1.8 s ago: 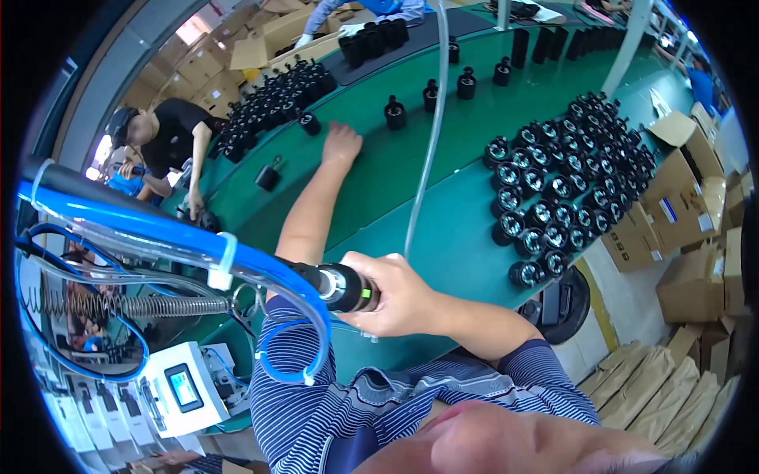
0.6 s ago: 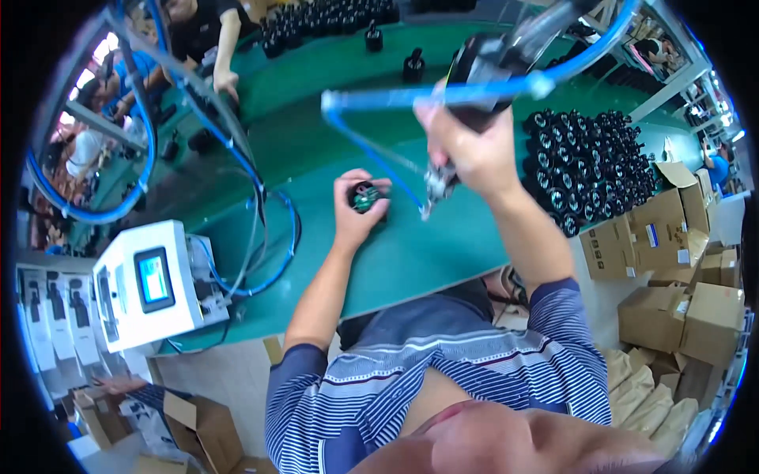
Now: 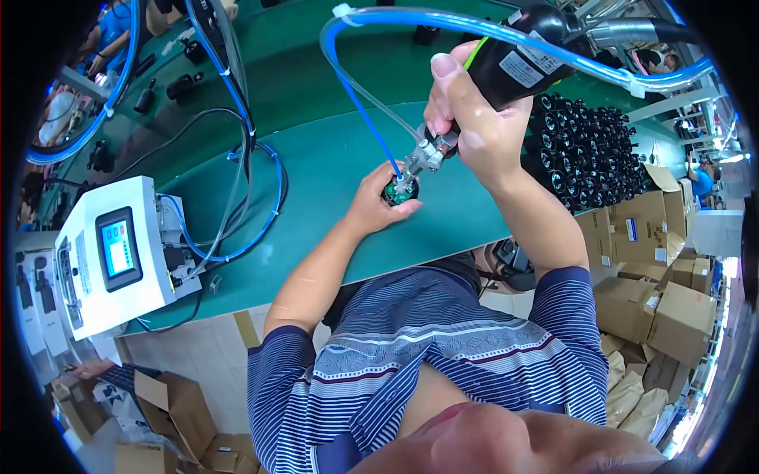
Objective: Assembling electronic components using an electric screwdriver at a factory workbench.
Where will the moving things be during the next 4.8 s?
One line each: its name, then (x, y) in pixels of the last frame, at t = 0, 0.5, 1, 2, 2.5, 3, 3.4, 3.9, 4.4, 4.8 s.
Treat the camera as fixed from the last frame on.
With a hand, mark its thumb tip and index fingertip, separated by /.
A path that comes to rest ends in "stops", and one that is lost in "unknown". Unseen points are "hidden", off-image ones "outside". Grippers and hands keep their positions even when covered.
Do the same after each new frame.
black electric screwdriver: (498, 73) (502, 66) (505, 57) (504, 59) (495, 70) (533, 43) (498, 68) (569, 47) (492, 76) (569, 26)
black cylindrical housing with circuit board: (401, 190) (404, 181) (401, 183) (399, 186) (400, 186) (400, 185) (401, 186) (399, 182) (393, 185) (401, 171)
left hand: (417, 206)/(411, 171) (416, 198)/(410, 163) (416, 203)/(413, 170) (415, 202)/(408, 168) (415, 203)/(411, 170) (410, 195)/(406, 157) (413, 199)/(415, 168) (421, 196)/(410, 164) (412, 199)/(401, 174) (431, 188)/(418, 151)

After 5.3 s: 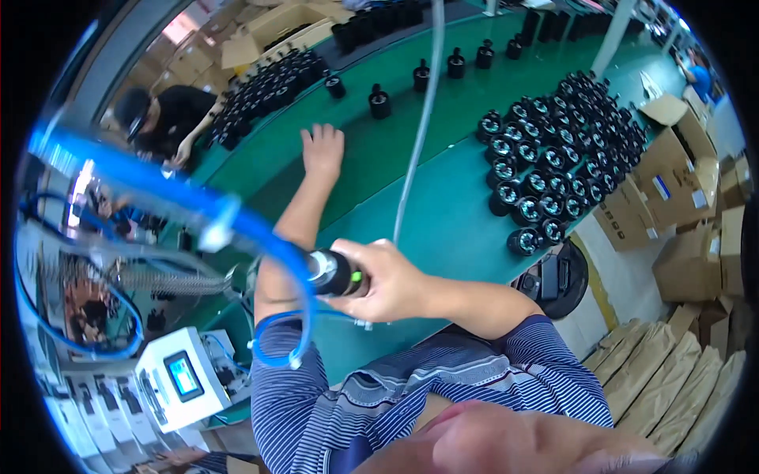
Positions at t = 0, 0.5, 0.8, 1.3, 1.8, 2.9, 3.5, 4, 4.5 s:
black electric screwdriver: (332, 274) (409, 229) (412, 260) (304, 302) (238, 342) (244, 339) (230, 339) (234, 336) (222, 339)
black cylindrical housing with circuit board: (347, 199) (340, 128) (340, 128) (340, 128) (340, 128) (340, 128) (340, 128) (340, 128) hidden
black cylindrical housing with circuit board: (504, 198) (504, 198) (497, 189) (340, 282) (356, 311) (362, 312) (359, 307) stops
left hand: (334, 143)/(333, 134) (473, 185)/(473, 159) (514, 207)/(501, 177) (348, 313)/(325, 282) (339, 347)/(321, 329) (340, 348)/(323, 327) (336, 343)/(321, 323) (335, 345)/(322, 324) (336, 341)/(316, 321)
right hand: (328, 296)/(329, 268) (421, 247)/(427, 223) (420, 286)/(429, 265) (286, 333)/(287, 317) (227, 340)/(226, 337) (234, 340)/(233, 336) (217, 335)/(217, 333) (225, 339)/(226, 336) (209, 336)/(212, 333)

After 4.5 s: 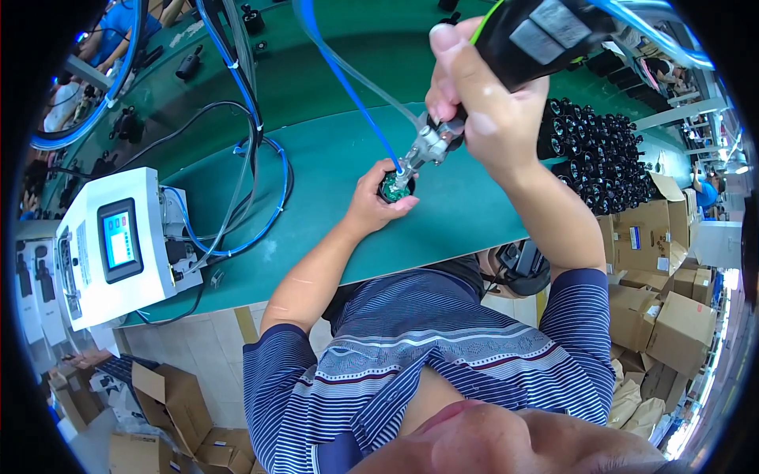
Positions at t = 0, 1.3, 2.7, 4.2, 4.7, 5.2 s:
black electric screwdriver: (519, 50) (544, 50) (538, 64) (622, 105) (637, 122) (623, 121)
black cylindrical housing with circuit board: (396, 186) (398, 190) (399, 188) hidden (446, 28) (446, 28)
black cylindrical housing with circuit board: (546, 136) (546, 136) (546, 136) (546, 136) (548, 136) (486, 157)
left hand: (414, 201)/(400, 166) (416, 211)/(412, 169) (417, 204)/(410, 173) (470, 15)/(466, 12) (587, 154)/(589, 126) (481, 153)/(482, 125)
right hand: (440, 31)/(445, 33) (463, 17)/(474, 38) (455, 47)/(462, 50) (619, 123)/(626, 110) (633, 140)/(642, 128) (607, 137)/(603, 110)

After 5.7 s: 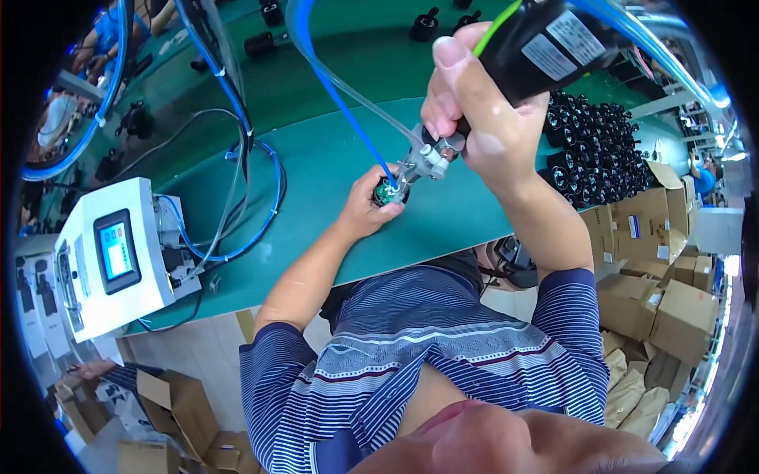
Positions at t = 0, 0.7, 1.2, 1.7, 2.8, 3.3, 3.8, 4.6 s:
black electric screwdriver: (522, 65) (485, 84) (501, 51) (489, 65) (538, 36) (492, 62) (486, 65) (478, 69)
left hand: (405, 212)/(398, 178) (405, 210)/(399, 173) (403, 203)/(395, 169) (403, 206)/(396, 174) (403, 201)/(395, 162) (405, 206)/(395, 173) (406, 207)/(398, 172) (408, 205)/(401, 169)
right hand: (434, 46)/(439, 39) (412, 73)/(417, 63) (424, 40)/(428, 33) (415, 65)/(419, 58) (443, 9)/(450, 23) (415, 51)/(419, 48) unknown

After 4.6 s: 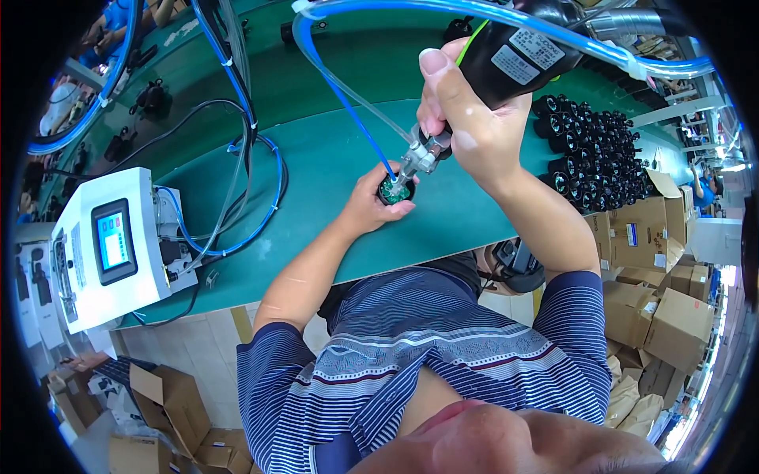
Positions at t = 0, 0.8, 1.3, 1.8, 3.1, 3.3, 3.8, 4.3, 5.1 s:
black electric screwdriver: (498, 71) (532, 68) hidden hidden (601, 106) (613, 117) (621, 158) (600, 76) (517, 67)
black cylindrical housing with circuit board: (396, 190) (391, 185) (394, 188) (392, 192) (450, 24) stops
black cylindrical housing with circuit board: hidden hidden hidden hidden (612, 193) (612, 193) (598, 206) (436, 169) (409, 183)
left hand: (412, 207)/(407, 170) (411, 198)/(403, 168) (414, 200)/(405, 175) (413, 204)/(406, 179) (523, 51)/(522, 46) (570, 175)/(581, 154) (573, 215)/(585, 190) (435, 191)/(435, 143) (430, 207)/(422, 171)
right hand: (426, 64)/(430, 63) (455, 48)/(461, 44) unknown

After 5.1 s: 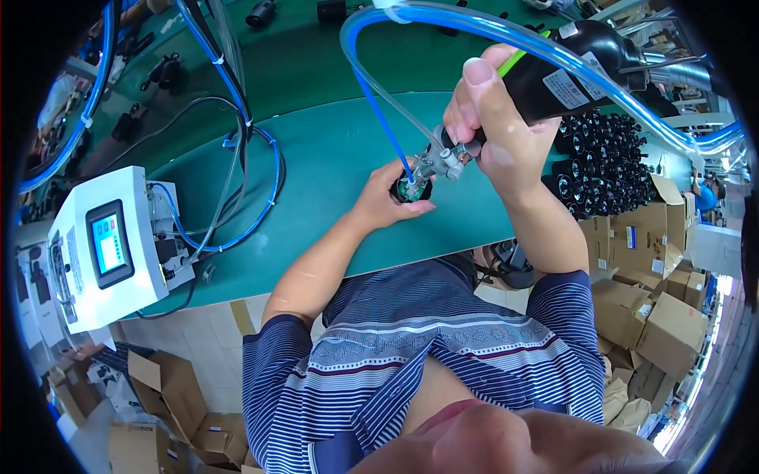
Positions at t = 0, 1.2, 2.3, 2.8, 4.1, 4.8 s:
black electric screwdriver: (540, 85) (594, 198) (594, 198) (594, 198) (600, 104) (544, 101)
black cylindrical housing with circuit board: (412, 187) (393, 232) (451, 352) (449, 338) (393, 186) (404, 198)
left hand: (432, 210)/(425, 172) (414, 247)/(393, 198) (437, 328)/(430, 301) (439, 321)/(433, 290) (406, 202)/(390, 179) (416, 210)/(404, 189)
right hand: (468, 67)/(471, 57) (620, 178)/(641, 159) (453, 317)/(452, 318) (452, 311)/(451, 309) (523, 99)/(538, 69) (464, 94)/(483, 71)

